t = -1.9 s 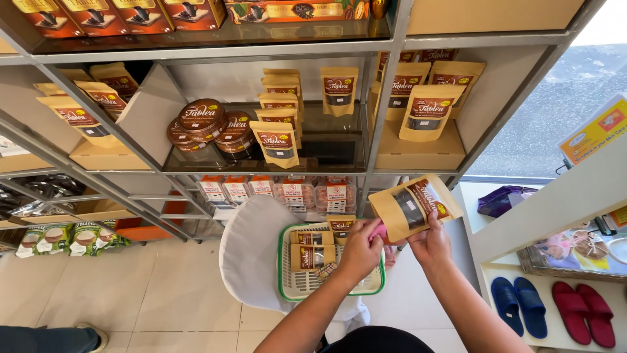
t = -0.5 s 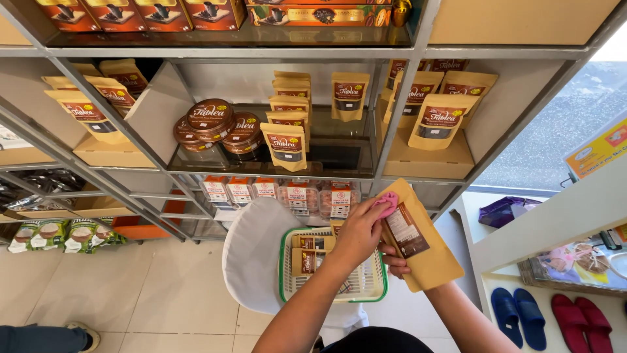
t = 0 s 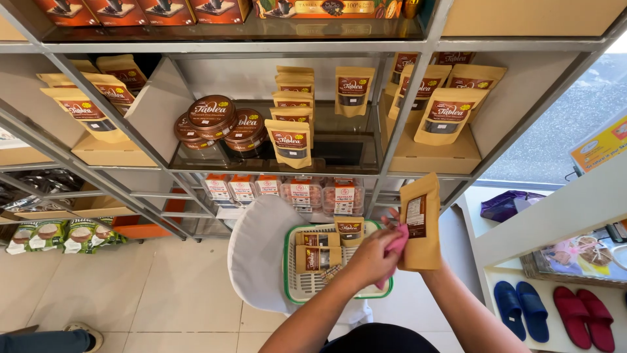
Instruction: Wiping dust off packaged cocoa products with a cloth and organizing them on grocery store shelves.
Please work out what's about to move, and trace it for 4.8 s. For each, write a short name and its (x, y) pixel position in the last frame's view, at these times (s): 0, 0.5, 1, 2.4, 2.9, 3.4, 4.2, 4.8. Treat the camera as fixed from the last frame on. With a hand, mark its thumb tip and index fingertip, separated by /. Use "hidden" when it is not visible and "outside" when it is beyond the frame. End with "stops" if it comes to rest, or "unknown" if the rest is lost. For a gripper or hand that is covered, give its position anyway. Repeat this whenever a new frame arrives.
pink cleaning cloth: (396, 245) (372, 264) (350, 233) (337, 182) (330, 171) (335, 143) hidden hidden
kraft Tablea cocoa pouch: (419, 223) (410, 214) (399, 214) (372, 155) (354, 138) (343, 117) (347, 105) (349, 103)
left hand: (397, 252)/(401, 232) (372, 256)/(380, 244) (352, 221)/(355, 217) (343, 172)/(340, 166) (330, 157)/(330, 156) (331, 131)/(331, 129) (333, 117)/(328, 111) (336, 117)/(335, 114)
right hand: (422, 209)/(404, 206) (431, 210)/(412, 212) (416, 216)/(418, 211) (386, 175)/(383, 173) (372, 151)/(370, 152) (364, 128)/(363, 129) (364, 119)/(364, 119) (362, 119)/(366, 115)

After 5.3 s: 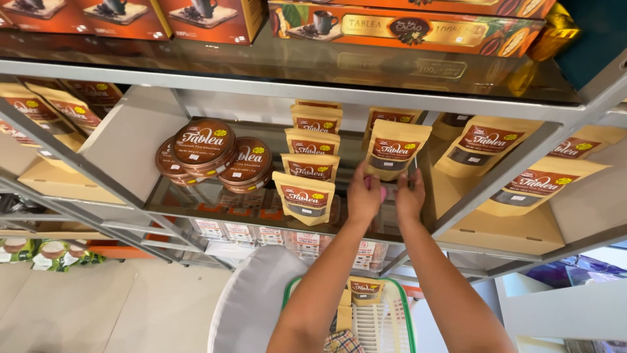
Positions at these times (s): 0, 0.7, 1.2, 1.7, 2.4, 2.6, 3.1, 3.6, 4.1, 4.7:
pink cleaning cloth: (382, 193) (364, 317) outside outside outside outside outside outside outside (447, 346)
kraft Tablea cocoa pouch: (365, 290) (365, 290) (365, 290) (375, 297) outside outside outside outside outside outside
left hand: (375, 176)/(364, 160) (368, 319)/(358, 302) (331, 348)/(328, 338) outside outside outside outside (364, 340)/(370, 338) outside/(394, 352) outside/(450, 327)
right hand: (403, 175)/(416, 169) (377, 315)/(372, 303) (385, 306)/(396, 297) (390, 292)/(393, 292) outside outside outside outside/(418, 344) (453, 352)/(430, 333) (455, 332)/(432, 324)

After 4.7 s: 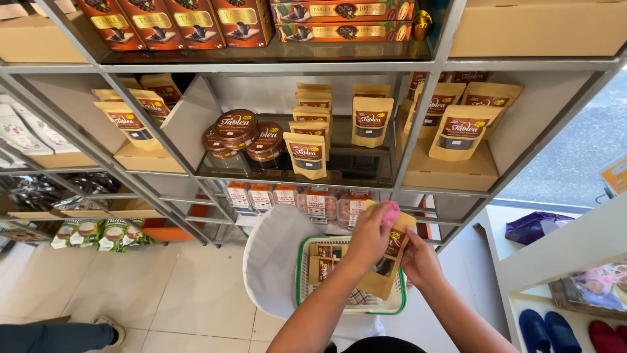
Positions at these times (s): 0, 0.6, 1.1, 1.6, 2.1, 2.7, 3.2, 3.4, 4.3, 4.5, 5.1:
pink cleaning cloth: (391, 215) (392, 243) (394, 250) (383, 260) (354, 241) (350, 248) (377, 221) (382, 212) (407, 285) (453, 262) (419, 305)
kraft Tablea cocoa pouch: (386, 253) (401, 239) (390, 227) (387, 221) (387, 215) (372, 222) (384, 242) (389, 242) (478, 243) (485, 247) (483, 241)
left hand: (389, 221)/(392, 204) (386, 251)/(396, 242) (390, 270)/(398, 260) (370, 281)/(387, 273) (356, 257)/(359, 239) (350, 245)/(350, 225) (370, 235)/(382, 222) (376, 225)/(386, 211) (417, 274)/(420, 255) (451, 280)/(459, 255) (417, 291)/(425, 271)
right hand: (410, 229)/(397, 228) (421, 220)/(408, 217) (422, 217)/(408, 214) (432, 219)/(419, 216) (432, 222)/(422, 218) (415, 220)/(402, 217) (401, 233)/(382, 233) (403, 233)/(377, 232) (447, 224)/(410, 225) (445, 235)/(416, 232) (452, 219)/(435, 222)

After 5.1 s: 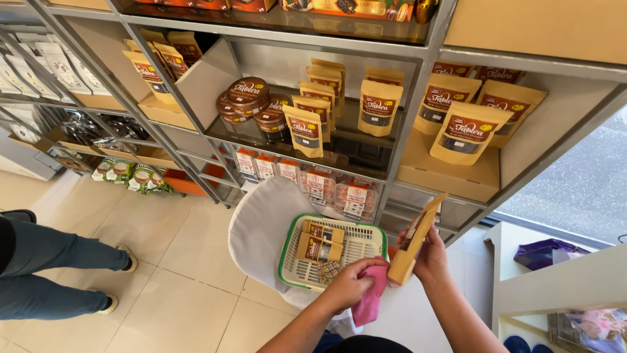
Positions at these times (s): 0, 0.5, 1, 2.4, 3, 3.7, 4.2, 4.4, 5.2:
pink cleaning cloth: (369, 294) (333, 217) (337, 182) (344, 151) (338, 183) (337, 188) (338, 184) (338, 181) (353, 151)
kraft Tablea cocoa pouch: (415, 240) (397, 203) (365, 172) (379, 148) (369, 171) (367, 166) (369, 162) (369, 158) (381, 140)
left hand: (372, 281)/(385, 265) (333, 211)/(340, 207) (340, 161)/(342, 158) (347, 130)/(348, 132) (341, 157)/(344, 157) (335, 157)/(342, 159) (336, 153)/(342, 157) (336, 151)/(343, 154) (351, 127)/(354, 128)
right hand: (431, 221)/(415, 221) (424, 201)/(424, 200) (383, 165)/(382, 163) (394, 146)/(390, 145) (387, 193)/(383, 190) (390, 190)/(383, 190) (393, 186)/(386, 186) (394, 182)/(387, 182) (389, 149)/(403, 138)

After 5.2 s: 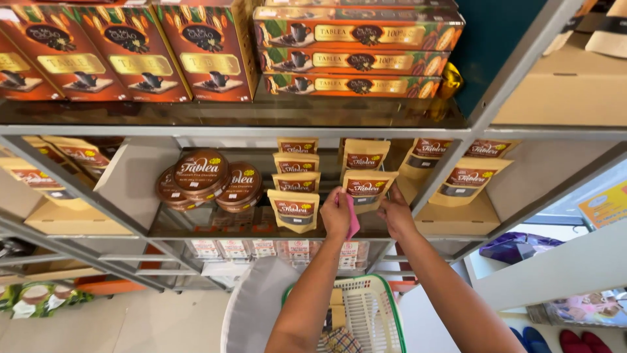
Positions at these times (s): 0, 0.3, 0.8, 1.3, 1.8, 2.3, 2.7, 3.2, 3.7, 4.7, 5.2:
pink cleaning cloth: (351, 216) (353, 210) (354, 205) (352, 221) (351, 295) outside (309, 351) outside outside outside outside
kraft Tablea cocoa pouch: (366, 190) (371, 186) (370, 179) (362, 177) stops
kraft Tablea cocoa pouch: (335, 316) (335, 316) (335, 316) (335, 316) (335, 316) (335, 316) (335, 316) (313, 310) (324, 315) outside outside
left hand: (342, 190)/(344, 189) (347, 185)/(346, 184) (348, 184)/(347, 180) (353, 214)/(346, 200) (350, 293)/(345, 282) (323, 349)/(319, 339) (307, 349)/(304, 339) outside/(291, 352) outside/(306, 345) (317, 351)/(313, 333) outside
right hand: (382, 200)/(390, 184) (382, 194)/(386, 181) (380, 189)/(386, 176) (376, 216)/(385, 203) (361, 296)/(357, 283) (342, 344)/(342, 338) (340, 319)/(344, 314) (331, 308)/(339, 305) (357, 323)/(361, 321) (388, 352)/(371, 348) (425, 347)/(405, 338)

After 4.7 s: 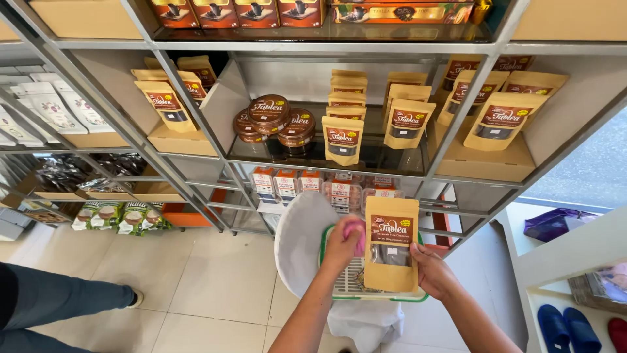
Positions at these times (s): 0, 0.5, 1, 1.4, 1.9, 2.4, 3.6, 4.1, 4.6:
pink cleaning cloth: (355, 235) (436, 235) (455, 213) (446, 206) (431, 242) (425, 256) (431, 273) (453, 256) (451, 244)
kraft Tablea cocoa pouch: (391, 244) (441, 244) (455, 259) (451, 257) (422, 234) (408, 228) (444, 220) (453, 233) (460, 261)
left hand: (359, 230)/(356, 220) (422, 247)/(442, 236) (442, 221)/(456, 210) (442, 218)/(452, 205) (423, 253)/(433, 245) (417, 273)/(429, 259) (429, 281)/(436, 271) (446, 274)/(461, 259) (438, 257)/(457, 245)
right hand: (414, 245)/(400, 244) (446, 244)/(430, 240) (451, 248)/(433, 246) (446, 246)/(429, 244) (429, 235)/(418, 227) (425, 231)/(415, 228) (451, 232)/(441, 227) (442, 233)/(423, 228) (465, 239)/(433, 236)

